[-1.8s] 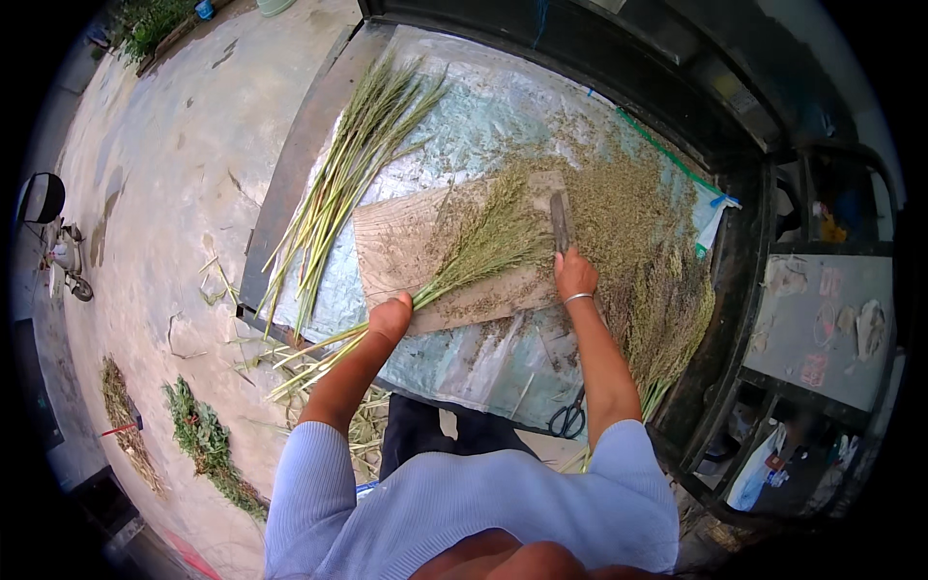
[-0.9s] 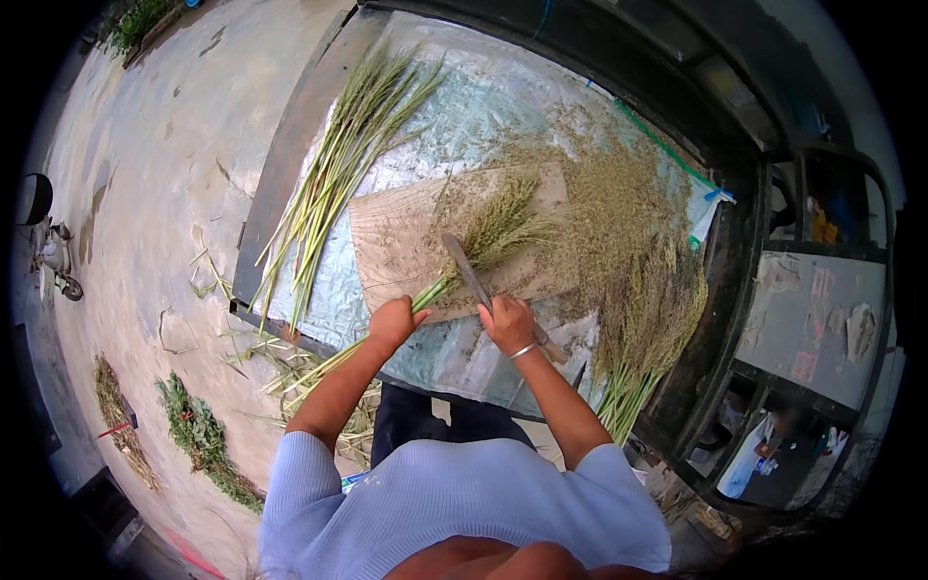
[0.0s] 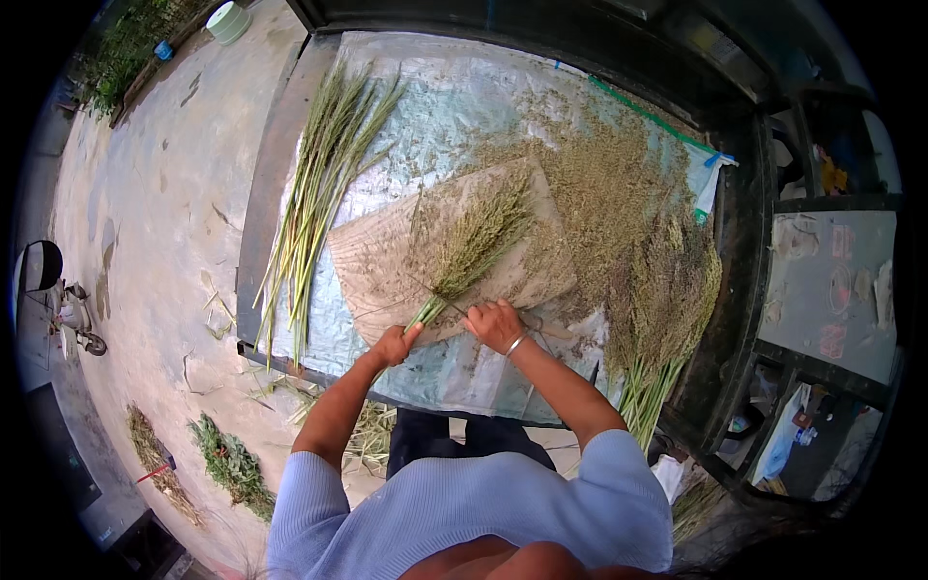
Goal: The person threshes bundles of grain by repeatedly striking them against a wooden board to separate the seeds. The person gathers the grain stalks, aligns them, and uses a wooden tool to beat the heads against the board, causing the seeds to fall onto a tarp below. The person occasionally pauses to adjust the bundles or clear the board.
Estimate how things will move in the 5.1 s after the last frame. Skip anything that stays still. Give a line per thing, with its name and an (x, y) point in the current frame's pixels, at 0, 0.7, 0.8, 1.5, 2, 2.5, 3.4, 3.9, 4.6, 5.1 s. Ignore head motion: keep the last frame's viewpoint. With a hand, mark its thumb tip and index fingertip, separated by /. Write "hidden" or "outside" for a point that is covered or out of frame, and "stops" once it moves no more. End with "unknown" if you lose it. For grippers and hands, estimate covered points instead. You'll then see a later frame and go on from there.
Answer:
cleaver with wooden handle: (458, 307) (457, 300) (511, 250) (543, 212) (525, 240) (484, 277) (538, 243) (526, 255) (507, 264) (440, 287)
left hand: (422, 326)/(411, 345) (414, 333)/(403, 349) (414, 334)/(403, 350) (421, 330)/(405, 343) (418, 329)/(396, 335) (397, 303)/(393, 305) (401, 303)/(398, 303) (403, 300)/(400, 301) (416, 316)/(416, 304) (431, 314)/(412, 313)
right hand: (474, 315)/(486, 314) (478, 306)/(489, 303) (514, 271)/(525, 270) (546, 238)/(559, 240) (532, 263)/(544, 264) (492, 295)/(505, 294) (533, 273)/(545, 277) (536, 270)/(548, 271) (507, 289)/(520, 289) (468, 303)/(474, 303)

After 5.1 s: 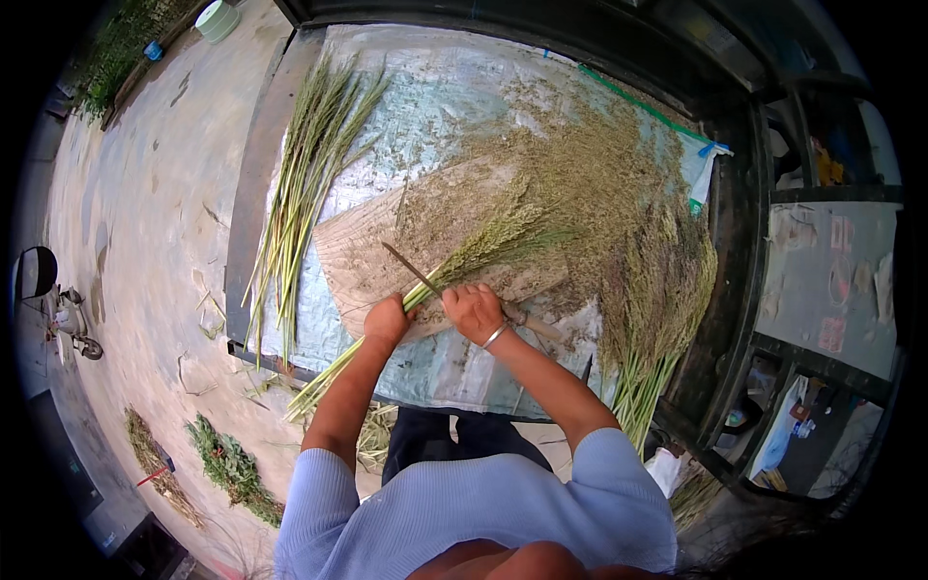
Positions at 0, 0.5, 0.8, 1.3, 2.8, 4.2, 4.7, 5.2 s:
cleaver with wooden handle: (426, 281) (573, 228) (437, 273) (464, 272) (542, 239) (481, 242) (484, 215) (531, 185)
left hand: (418, 309)/(400, 309) (417, 307)/(401, 306) (413, 311)/(398, 307) (410, 312)/(398, 307) (415, 308)/(401, 306) (446, 320)/(429, 328) (447, 324)/(432, 333) (421, 377)/(407, 382)
right hand: (455, 298)/(462, 297) (564, 260)/(576, 264) (473, 283)/(475, 284) (488, 291)/(499, 290) (543, 257)/(556, 257) (492, 261)/(498, 257) (489, 235)/(502, 231) (529, 207)/(536, 203)

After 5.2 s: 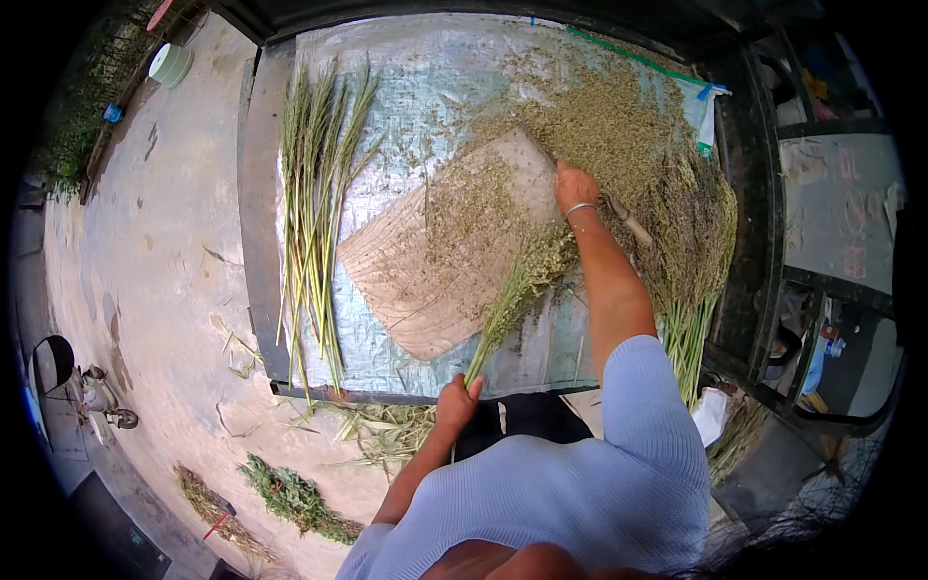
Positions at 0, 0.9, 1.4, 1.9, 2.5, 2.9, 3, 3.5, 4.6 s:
cleaver with wooden handle: (548, 157) (586, 287) (649, 370) hidden hidden hidden hidden hidden hidden
left hand: (482, 373)/(468, 381) (492, 336)/(487, 352) (515, 371)/(497, 376) (488, 402)/(503, 402) (544, 408)/(541, 403) (502, 398)/(517, 399) (504, 395)/(525, 405) (524, 390)/(516, 380) (554, 411)/(536, 370)
right hand: (550, 179)/(557, 174) (582, 296)/(591, 295) (552, 327)/(553, 323) (556, 357)/(558, 360) (584, 361)/(599, 357) (573, 366)/(585, 365) (571, 363)/(573, 361) (569, 342)/(570, 347) (566, 337)/(570, 326)

